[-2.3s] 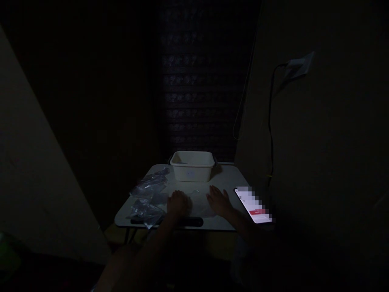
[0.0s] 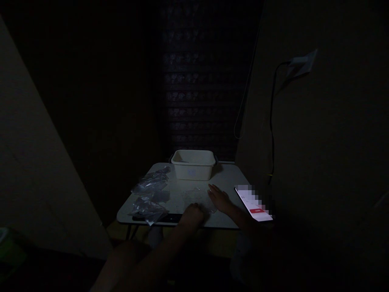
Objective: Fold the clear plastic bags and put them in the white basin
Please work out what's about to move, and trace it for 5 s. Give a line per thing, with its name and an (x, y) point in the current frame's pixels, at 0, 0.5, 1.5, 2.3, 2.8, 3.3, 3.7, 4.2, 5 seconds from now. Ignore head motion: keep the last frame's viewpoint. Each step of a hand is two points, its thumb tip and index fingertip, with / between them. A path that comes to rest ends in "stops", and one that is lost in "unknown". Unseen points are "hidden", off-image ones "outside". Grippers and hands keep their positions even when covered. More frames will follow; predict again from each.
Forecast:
left hand: (201, 218)/(201, 220) (192, 188)/(195, 190) (191, 195)/(193, 195) (189, 193)/(189, 193) (190, 196)/(192, 194) unknown
right hand: (208, 193)/(208, 186) (222, 179)/(211, 183) (211, 192)/(208, 191) (213, 192)/(209, 189) (216, 193)/(213, 189) (217, 196)/(213, 195) (206, 207)/(205, 195) stops

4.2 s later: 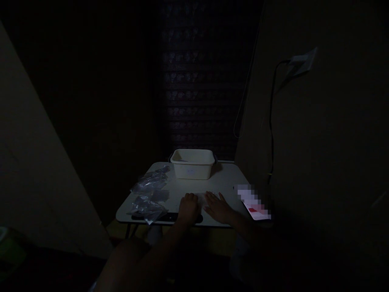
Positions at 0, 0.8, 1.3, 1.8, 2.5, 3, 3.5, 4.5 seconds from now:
left hand: (197, 205)/(197, 203) (196, 204)/(196, 201) (194, 206)/(193, 202) (196, 201)/(196, 192) (197, 201)/(190, 191) (200, 209)/(200, 193) (196, 205)/(195, 193) (196, 198)/(194, 189)

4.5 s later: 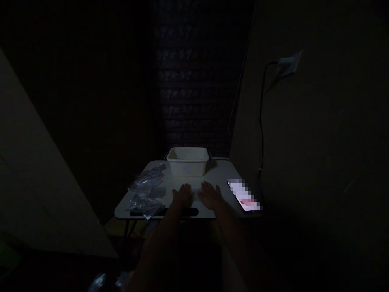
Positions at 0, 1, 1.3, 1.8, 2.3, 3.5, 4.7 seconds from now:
clear plastic bag: (196, 195) (198, 194) (196, 194) (189, 193) (197, 194) (197, 193) (187, 192)
right hand: (198, 192)/(202, 184) (207, 195)/(213, 188) unknown

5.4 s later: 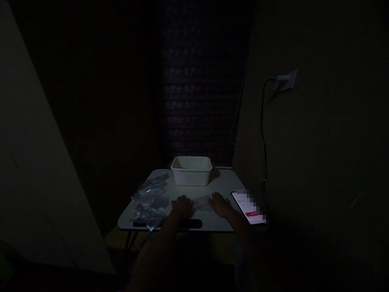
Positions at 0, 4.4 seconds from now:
right hand: (209, 202)/(210, 196) (203, 201)/(202, 200)

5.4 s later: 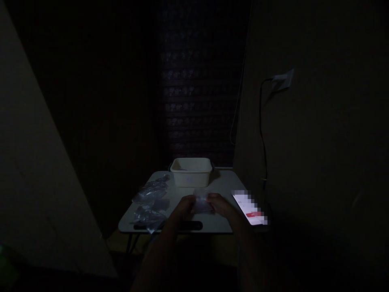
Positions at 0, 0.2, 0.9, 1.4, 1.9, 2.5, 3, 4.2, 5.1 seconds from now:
left hand: (197, 202)/(199, 201) (195, 201)/(198, 199) (195, 201)/(194, 197) (197, 198)/(196, 201) (193, 200)/(192, 196) (208, 222)/(207, 204) (209, 224)/(202, 202) stops

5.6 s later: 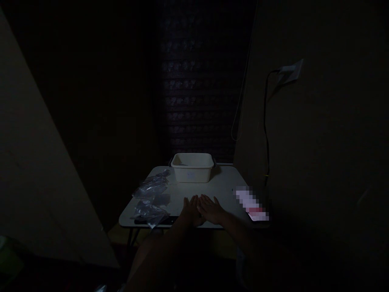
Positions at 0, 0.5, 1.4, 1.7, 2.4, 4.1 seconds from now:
right hand: (199, 207)/(199, 198) (201, 207)/(201, 197) (201, 207)/(201, 199) (206, 201)/(205, 199) unknown

